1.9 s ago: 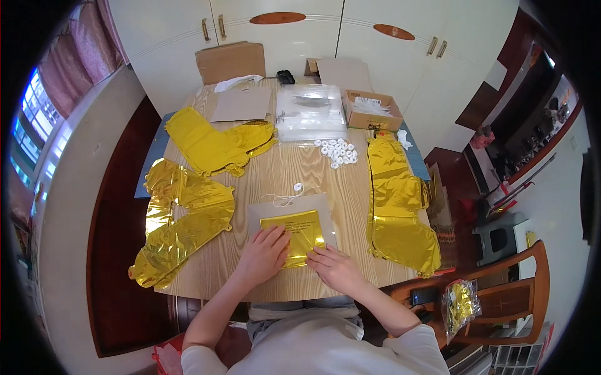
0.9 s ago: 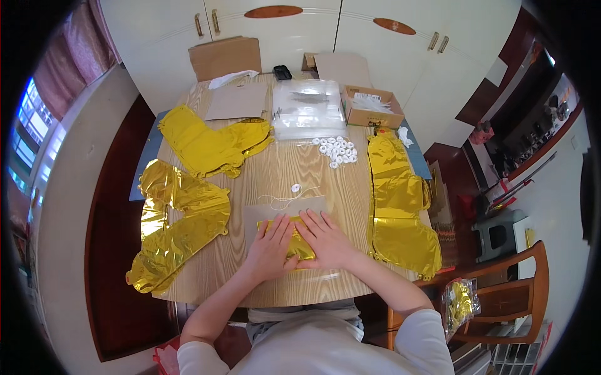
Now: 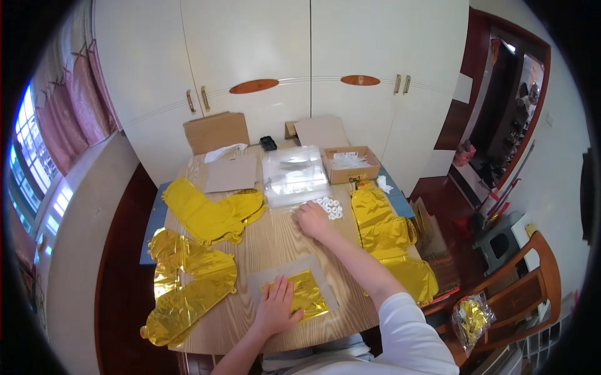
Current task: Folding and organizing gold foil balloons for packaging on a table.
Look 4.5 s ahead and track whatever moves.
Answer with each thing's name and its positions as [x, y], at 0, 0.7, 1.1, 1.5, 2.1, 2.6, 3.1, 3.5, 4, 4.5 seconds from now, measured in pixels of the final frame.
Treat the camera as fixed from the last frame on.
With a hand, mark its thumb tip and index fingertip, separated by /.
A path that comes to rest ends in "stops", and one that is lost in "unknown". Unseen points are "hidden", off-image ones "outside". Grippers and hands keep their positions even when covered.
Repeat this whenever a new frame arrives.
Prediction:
thin straw in clear wrapper: hidden hidden [351, 155] [337, 315] [336, 324] [334, 325] [340, 320] [332, 308] hidden hidden
left hand: [302, 310]/[288, 283] [303, 318]/[288, 291] [308, 320]/[300, 291] [306, 326]/[299, 288] [304, 321]/[299, 288] [303, 318]/[299, 288] stops
right hand: [302, 217]/[301, 215] [352, 160]/[352, 162] [356, 164]/[354, 163] [349, 335]/[340, 327] [343, 341]/[338, 334] [341, 342]/[335, 335] [345, 337]/[340, 330] [333, 319]/[329, 308] [333, 314]/[327, 304] [337, 308]/[329, 301]

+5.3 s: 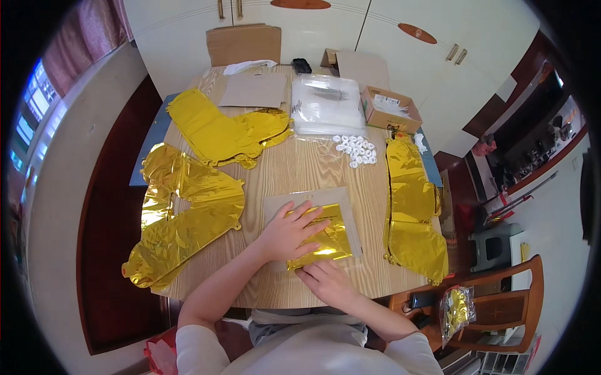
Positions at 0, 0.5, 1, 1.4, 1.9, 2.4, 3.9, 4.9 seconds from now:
clear bag with folded gold balloon and cardboard backing: [312, 231] [312, 230] [311, 230] [312, 230] [312, 231] [311, 231] [312, 263] [315, 264]
right hand: [308, 282]/[300, 272] [304, 280]/[297, 272] [304, 285]/[296, 271] [286, 291]/[283, 281] [282, 286]/[284, 281] [279, 286]/[282, 280] [349, 311]/[347, 288] [350, 292]/[354, 292]

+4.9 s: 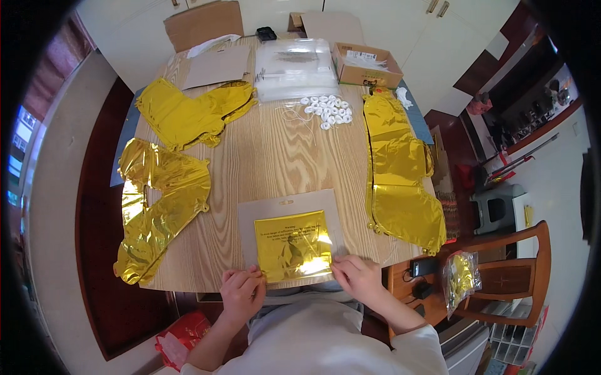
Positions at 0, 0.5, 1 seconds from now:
left hand: [261, 279]/[260, 280] [251, 275]/[249, 274] [303, 298]/[299, 271]
right hand: [334, 268]/[339, 267] [341, 272]/[336, 261] [346, 274]/[335, 262]

